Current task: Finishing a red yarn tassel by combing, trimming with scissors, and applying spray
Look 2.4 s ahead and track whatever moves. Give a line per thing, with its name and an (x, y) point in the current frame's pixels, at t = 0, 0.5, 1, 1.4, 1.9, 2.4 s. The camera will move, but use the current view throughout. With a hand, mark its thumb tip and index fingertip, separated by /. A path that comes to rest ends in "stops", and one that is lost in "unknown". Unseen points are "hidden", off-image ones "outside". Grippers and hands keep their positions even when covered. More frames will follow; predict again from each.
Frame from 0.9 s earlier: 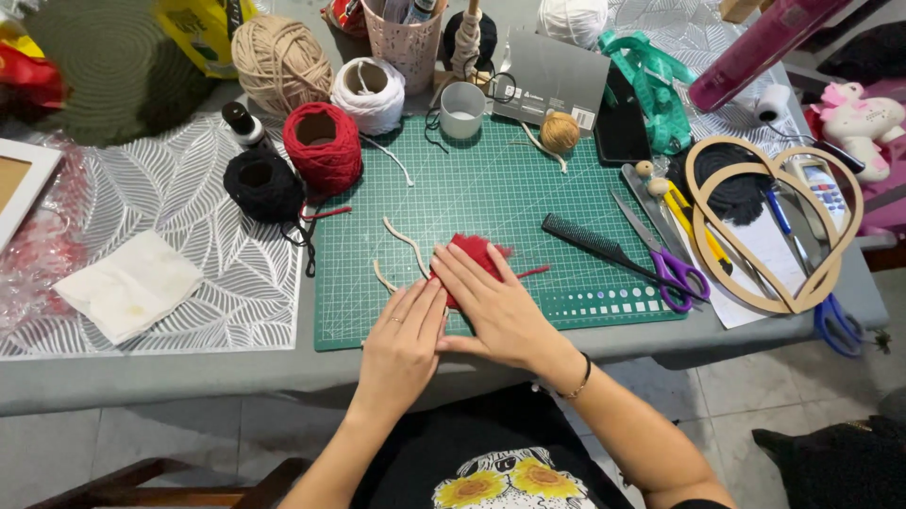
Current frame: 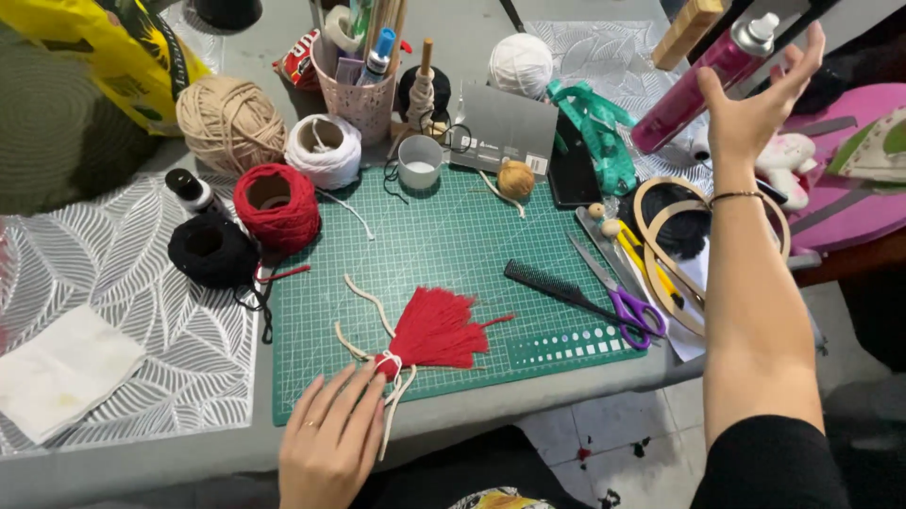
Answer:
pink spray can: (701, 88) (728, 117) (495, 318) (479, 305) (517, 315) (531, 265)
left hand: (381, 402)/(382, 377) (328, 434)/(329, 408) (315, 449)/(319, 424) (261, 461)/(265, 438) (262, 450)/(270, 427) (279, 441)/(284, 420)
right hand: (701, 68)/(818, 28) (725, 74)/(748, 61) (505, 350)/(449, 321) (492, 332)/(436, 304) (528, 337)/(475, 320) (535, 294)/(496, 252)

